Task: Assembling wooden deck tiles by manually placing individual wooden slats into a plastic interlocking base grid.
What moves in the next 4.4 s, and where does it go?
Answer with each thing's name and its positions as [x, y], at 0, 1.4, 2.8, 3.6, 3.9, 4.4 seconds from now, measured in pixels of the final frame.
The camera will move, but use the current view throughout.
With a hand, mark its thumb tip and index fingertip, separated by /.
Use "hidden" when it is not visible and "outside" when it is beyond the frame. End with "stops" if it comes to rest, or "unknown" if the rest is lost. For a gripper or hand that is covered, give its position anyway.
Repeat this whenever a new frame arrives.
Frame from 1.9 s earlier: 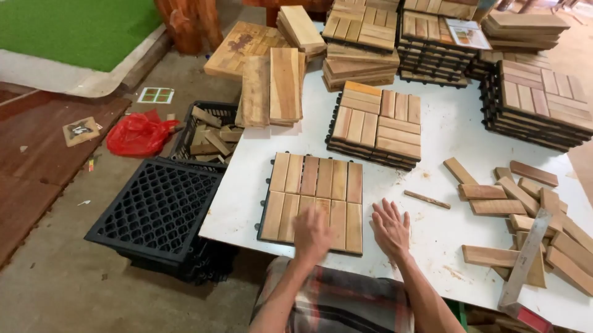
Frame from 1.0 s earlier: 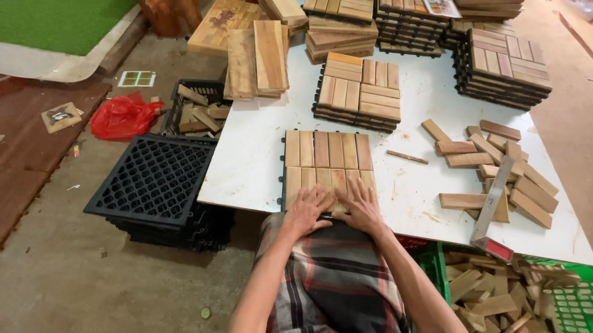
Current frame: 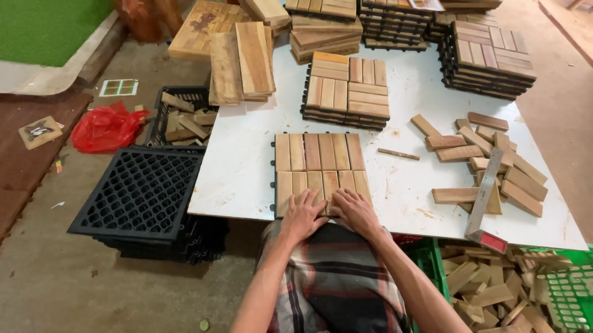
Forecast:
light wooden slat: [284, 191] [284, 191] [283, 186] [293, 190] [296, 193] [302, 194]
left hand: [328, 219]/[327, 203] [326, 217]/[326, 201] [299, 198]/[284, 187] [295, 192]/[286, 183] [298, 193]/[281, 185] [306, 200]/[296, 187]
right hand: [330, 210]/[331, 196] [335, 202]/[349, 183] [302, 213]/[322, 194] [307, 206]/[315, 185] [312, 204]/[322, 184] [312, 203]/[328, 184]

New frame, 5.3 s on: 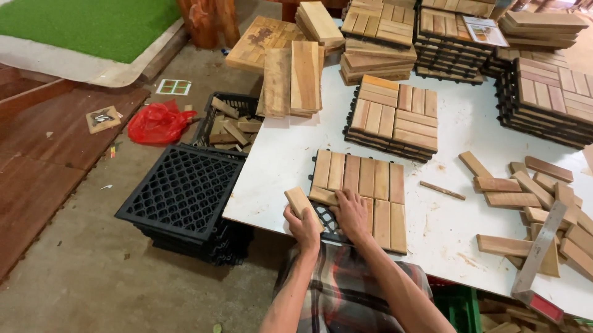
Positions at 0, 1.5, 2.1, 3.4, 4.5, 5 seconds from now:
light wooden slat: [302, 207] [329, 215] [331, 221] [332, 230] stops
left hand: [306, 210]/[292, 205] [324, 206]/[323, 204] [315, 215]/[308, 209] [312, 224]/[308, 217] [318, 221]/[313, 222] [318, 219]/[314, 222]
right hand: [331, 210]/[335, 194] [349, 203]/[353, 196] [351, 222]/[356, 217] [343, 245]/[348, 224] stops

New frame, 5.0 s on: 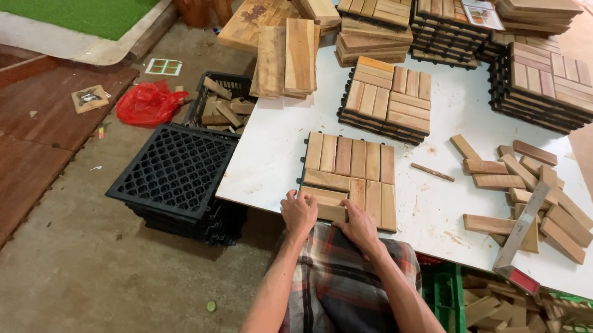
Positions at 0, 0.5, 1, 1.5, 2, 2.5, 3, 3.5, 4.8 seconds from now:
light wooden slat: [327, 212] [320, 212] [309, 210] [312, 205] [306, 190] [315, 178] [324, 179] [323, 181] [350, 141]
left hand: [312, 198]/[308, 201] [311, 197]/[308, 201] [301, 202]/[304, 196] [296, 208]/[300, 198] [297, 203]/[295, 186] [303, 199]/[302, 195] [314, 198]/[302, 186] [309, 197]/[299, 187] [320, 207]/[320, 176]
right hand: [336, 225]/[341, 206] [335, 226]/[341, 207] [338, 215]/[341, 204] [340, 222]/[347, 207] [339, 211]/[343, 206] [336, 210]/[340, 202] [353, 203]/[353, 195] [348, 184]/[349, 178] [378, 212]/[393, 207]

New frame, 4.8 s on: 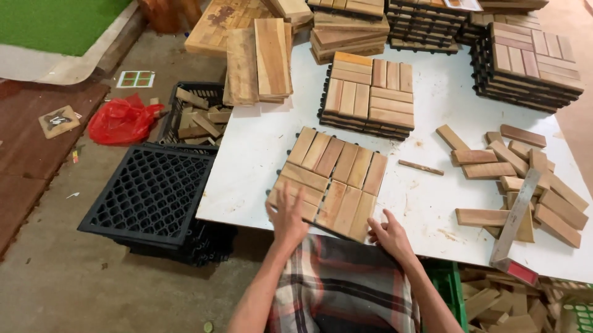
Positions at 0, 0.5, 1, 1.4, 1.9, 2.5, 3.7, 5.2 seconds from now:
reddish wooden slat: [329, 157] [329, 157] [329, 157] [329, 157] [329, 157] [329, 157] [330, 198] hidden
light wooden slat: [302, 146] [302, 146] [302, 146] [302, 146] [302, 146] [302, 146] [364, 211] [335, 192]
left hand: [306, 220]/[302, 188] [297, 219]/[276, 205] [313, 233]/[289, 192] [293, 218]/[280, 202] [307, 223]/[296, 207] [323, 255]/[299, 204] [330, 242]/[332, 214] [320, 220]/[318, 203]
right hand: [366, 220]/[382, 211] [377, 189]/[391, 178] [380, 232]/[380, 232] [375, 216]/[384, 210] [393, 169]/[401, 163] [383, 214]/[402, 201] [345, 224]/[371, 206] [326, 210]/[347, 190]

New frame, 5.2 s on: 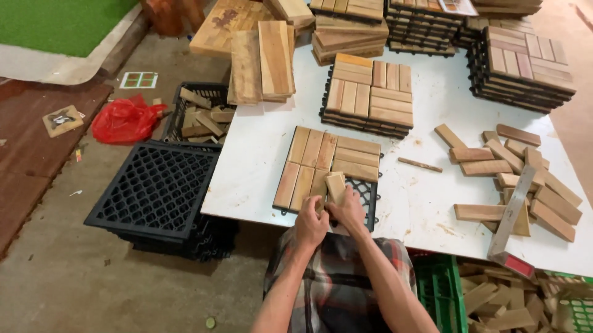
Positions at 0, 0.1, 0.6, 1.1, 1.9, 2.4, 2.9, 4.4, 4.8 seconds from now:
light wooden slat: hidden hidden hidden hidden [359, 193] [376, 190] stops
light wooden slat: [336, 188] [337, 188] [351, 200] [357, 207] [369, 192] [360, 185] [358, 185] [370, 179] [370, 179]
left hand: [321, 214]/[320, 198] [325, 213]/[323, 200] [318, 217]/[320, 199] [321, 223]/[330, 206] [321, 222]/[327, 213] [321, 222]/[328, 212] [324, 223]/[331, 213] [333, 209]/[336, 203] [330, 219]/[337, 215]
right hand: [327, 206]/[347, 186] [328, 207]/[347, 189] [359, 220]/[352, 199] [360, 232]/[354, 208] [356, 209]/[364, 191] [357, 197]/[356, 184] [355, 195]/[352, 189] [370, 214]/[382, 208] [370, 215]/[380, 217]

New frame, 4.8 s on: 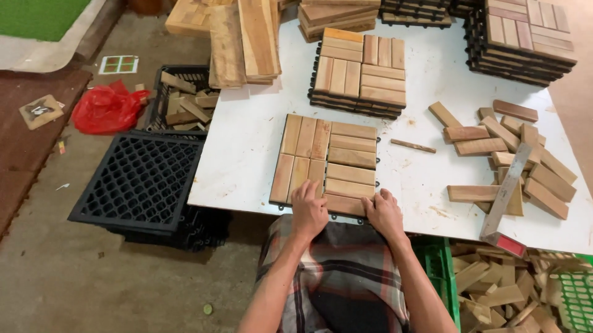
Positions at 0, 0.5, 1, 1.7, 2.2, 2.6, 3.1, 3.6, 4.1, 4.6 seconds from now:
reddish wooden slat: [346, 205] [369, 146] stops
metal try square with red handle: [505, 191] [505, 191] [505, 191] [505, 191] [505, 191] [505, 191] [505, 191] [505, 191] [496, 199] [496, 204]
left hand: [320, 206]/[328, 202] [307, 193]/[302, 177] [298, 190]/[286, 180] [331, 215]/[322, 222] [271, 166]/[265, 160] [285, 190]/[278, 183] [295, 214]/[278, 189] [292, 215]/[276, 187] [290, 214]/[273, 184] [293, 210]/[280, 185]
right hand: [362, 200]/[373, 202] [348, 223]/[370, 177] [377, 206]/[401, 179] [391, 192]/[400, 164] [383, 152]/[390, 134] [386, 158]/[382, 151] [354, 212]/[380, 178] [412, 198]/[423, 193] [513, 241]/[510, 264] [488, 233]/[483, 240]

